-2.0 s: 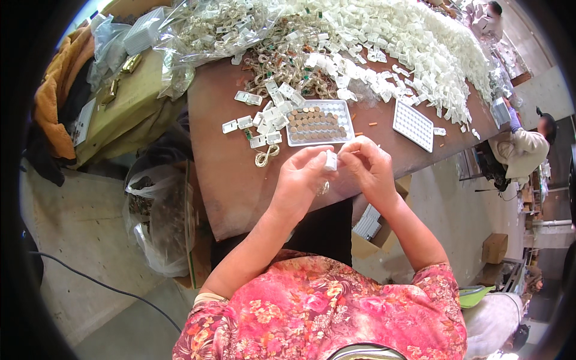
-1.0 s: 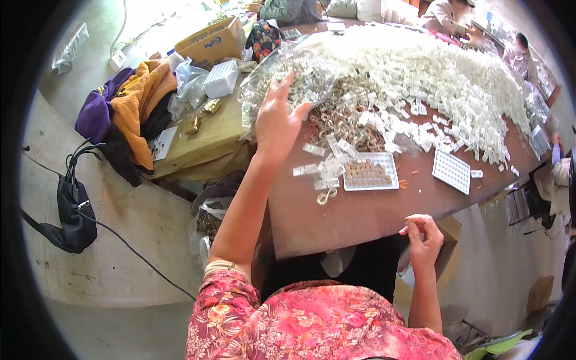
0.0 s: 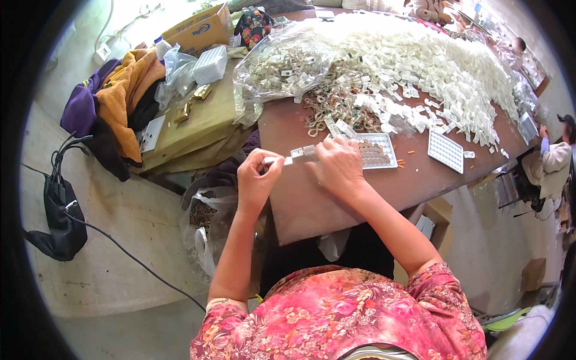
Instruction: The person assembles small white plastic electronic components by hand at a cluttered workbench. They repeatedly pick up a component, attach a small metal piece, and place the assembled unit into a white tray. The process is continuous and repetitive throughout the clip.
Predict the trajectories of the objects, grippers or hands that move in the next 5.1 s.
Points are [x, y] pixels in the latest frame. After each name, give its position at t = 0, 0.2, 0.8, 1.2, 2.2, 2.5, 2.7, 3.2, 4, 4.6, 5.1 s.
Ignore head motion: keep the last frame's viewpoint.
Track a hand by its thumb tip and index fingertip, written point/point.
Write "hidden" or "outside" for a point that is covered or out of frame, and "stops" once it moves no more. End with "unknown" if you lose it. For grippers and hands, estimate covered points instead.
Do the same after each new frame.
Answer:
white hinged plastic battery case: [277, 161] [275, 175] [343, 180] [355, 180] [372, 210] [356, 189] [357, 189] [353, 186] [362, 169] [364, 169] [369, 167]
coiled LED wire with circuit board: [330, 165] [331, 161] [375, 195] [382, 202] [376, 245] [371, 220] [371, 223] [356, 220] [371, 202] stops
left hand: [280, 160]/[278, 161] [282, 173]/[278, 173] [346, 184]/[348, 168] [354, 186]/[346, 164] [366, 217]/[363, 207] [355, 198]/[350, 192] [357, 200]/[350, 193] [347, 189]/[347, 190] [351, 172]/[357, 170] [355, 173]/[359, 171] [364, 176]/[366, 172]
right hand: [315, 164]/[322, 157] [320, 161]/[325, 156] [372, 172]/[369, 172] [371, 179]/[366, 181] [368, 211]/[371, 210] [368, 207]/[367, 205] [366, 210]/[366, 209] [360, 208]/[361, 207] [387, 149]/[388, 146] [384, 167]/[382, 163] [378, 181]/[375, 174]

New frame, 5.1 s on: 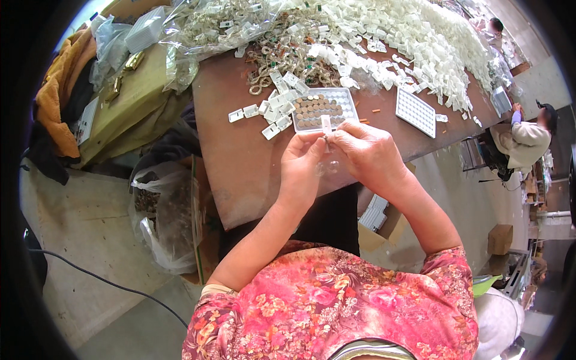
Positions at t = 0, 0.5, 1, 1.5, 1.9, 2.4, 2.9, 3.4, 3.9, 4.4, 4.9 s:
white hinged plastic battery case: [327, 129] [329, 133] [323, 130] [322, 130] [328, 133] [322, 128] [335, 150] [325, 157] [333, 156] [328, 133] [326, 139]
coiled LED wire with circuit board: [329, 166] [330, 170] [328, 169] [325, 168] [325, 171] [319, 171] [326, 188] [321, 176] [325, 165] [328, 154] [325, 160]
left hand: [320, 140]/[323, 134] [317, 139]/[322, 134] [312, 134]/[318, 131] [312, 135]/[316, 130] [318, 138]/[323, 134] [312, 135]/[317, 131] [320, 149]/[330, 145] [314, 149]/[332, 141] [329, 156]/[334, 149] [315, 136]/[322, 126] [315, 141]/[320, 129]
right hand: [337, 146]/[334, 138] [335, 142]/[333, 133] [356, 116]/[357, 108] [351, 119]/[350, 113] [335, 140]/[335, 132] [333, 150]/[330, 137] [333, 139]/[333, 129] [331, 166]/[328, 148] [337, 167]/[338, 151] [365, 119]/[364, 107] [373, 94]/[374, 94]

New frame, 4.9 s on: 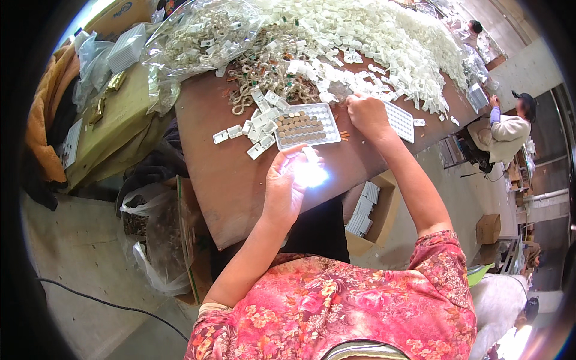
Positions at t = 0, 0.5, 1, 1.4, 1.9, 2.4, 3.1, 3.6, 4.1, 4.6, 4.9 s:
white hinged plastic battery case: [310, 155] [313, 156] [315, 160] [319, 168] [315, 158] [315, 160] [323, 168] hidden hidden hidden hidden
white hinged plastic battery case: [228, 134] [228, 134] [228, 134] [228, 134] [228, 134] [228, 134] [228, 134] [231, 133] [218, 157] [227, 159] [261, 168]
coiled LED wire with circuit board: hidden hidden hidden hidden hidden hidden hidden hidden hidden [294, 101] [314, 143]
left hand: [300, 158]/[304, 145] [301, 159]/[305, 146] [303, 159]/[308, 147] [310, 161]/[313, 153] [304, 156]/[311, 149] [307, 157]/[313, 151] [317, 165]/[318, 158] [231, 135]/[225, 122] [223, 155]/[222, 143] [234, 158]/[232, 145] [276, 171]/[276, 149]
right hand: [352, 106]/[352, 105] [333, 144]/[334, 141] [329, 153]/[321, 148] [332, 163]/[306, 155] [330, 151]/[327, 141] [325, 158]/[327, 155] [336, 163]/[335, 155] [356, 168]/[354, 166] [242, 110]/[234, 108] [305, 94]/[306, 91] [332, 143]/[331, 137]

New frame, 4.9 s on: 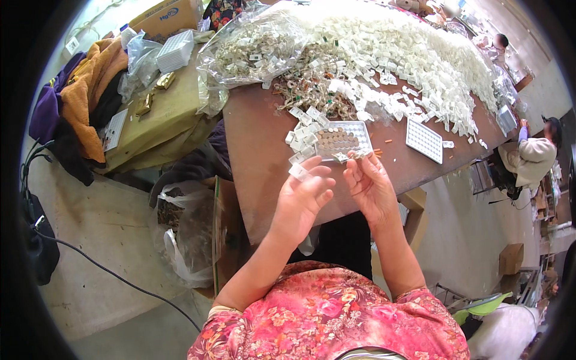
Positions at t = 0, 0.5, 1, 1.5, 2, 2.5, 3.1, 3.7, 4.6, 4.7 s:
white hinged plastic battery case: [301, 173] [289, 180] [297, 185] [306, 191] [307, 199] [320, 190] [328, 187] [334, 194] [331, 188] [331, 188]
coiled LED wire with circuit board: [349, 157] [338, 197] [349, 191] [359, 203] [360, 207] [361, 211] [350, 223] [345, 230] [350, 228] [350, 227]
left hand: [313, 178]/[315, 159] [308, 172]/[313, 166] [321, 181]/[322, 174] [329, 191]/[330, 186] [329, 193]/[330, 191] [325, 196]/[330, 183] [327, 198]/[321, 191] [334, 208]/[327, 199] [335, 202]/[327, 195] [334, 201]/[326, 195]
right hand: [365, 158]/[365, 152] [352, 187]/[354, 183] [348, 194]/[354, 178] [342, 194]/[341, 185] [346, 200]/[342, 197] [354, 185]/[347, 185] [342, 197]/[336, 197] [341, 210]/[339, 207] stops

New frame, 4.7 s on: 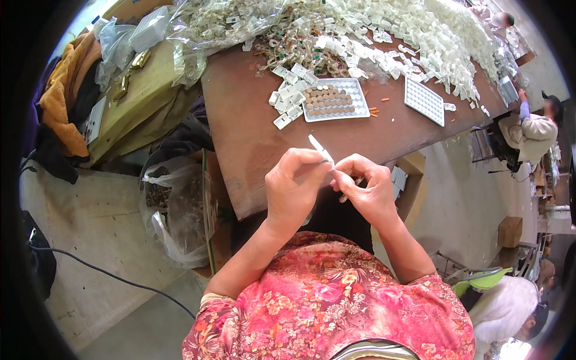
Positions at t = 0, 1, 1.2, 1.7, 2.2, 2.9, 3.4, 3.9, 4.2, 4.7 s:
white hinged plastic battery case: [321, 151] [321, 121] [323, 121] [325, 120] [326, 121] [327, 120] [332, 123] [328, 122] [328, 121] [336, 126]
coiled LED wire with circuit board: [346, 195] [339, 154] [334, 165] [339, 159] [338, 160] [337, 158] [338, 162] [336, 160] [335, 160] [335, 166]
left hand: [327, 167]/[317, 160] [311, 126]/[315, 122] [311, 126]/[315, 121] [314, 127]/[319, 123] [315, 128]/[320, 123] [320, 129]/[320, 124] [324, 131]/[326, 125] [318, 127]/[320, 123] [319, 128]/[321, 123] [327, 130]/[328, 127]
right hand: [335, 174]/[336, 175] [363, 105]/[363, 97] [350, 92]/[348, 86] [352, 94]/[349, 90] [354, 92]/[350, 87] [337, 127]/[335, 120] [339, 128]/[332, 119] [358, 102]/[358, 95] [352, 103]/[353, 99] [342, 130]/[343, 124]

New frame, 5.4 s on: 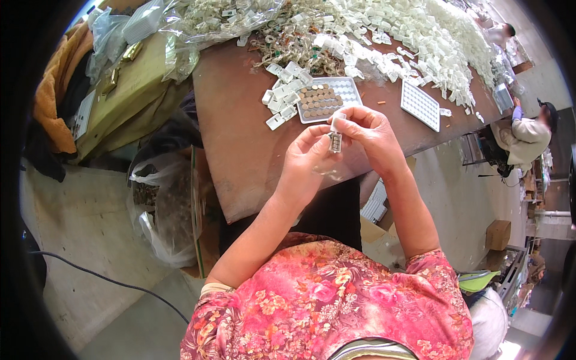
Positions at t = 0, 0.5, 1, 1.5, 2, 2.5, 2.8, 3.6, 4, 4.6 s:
coiled LED wire with circuit board: [329, 174] [326, 169] [343, 167] [335, 161] [332, 163] [330, 161] [326, 164] [326, 166] [330, 167] [325, 170]
left hand: [323, 135]/[329, 128] [313, 132]/[330, 122] [328, 142]/[341, 134] [320, 131]/[322, 122] [323, 133]/[325, 122] [321, 132]/[326, 122] [321, 131]/[328, 122] [324, 131]/[332, 124] [331, 134]/[338, 128] [331, 138]/[336, 133]
right hand: [336, 123]/[331, 119] [328, 147]/[327, 128] [343, 145]/[345, 134] [375, 88]/[373, 86] [371, 102]/[369, 99] [349, 127]/[345, 121] [350, 130]/[339, 123] [348, 134]/[348, 128] [349, 139]/[349, 137] [347, 146]/[348, 137]

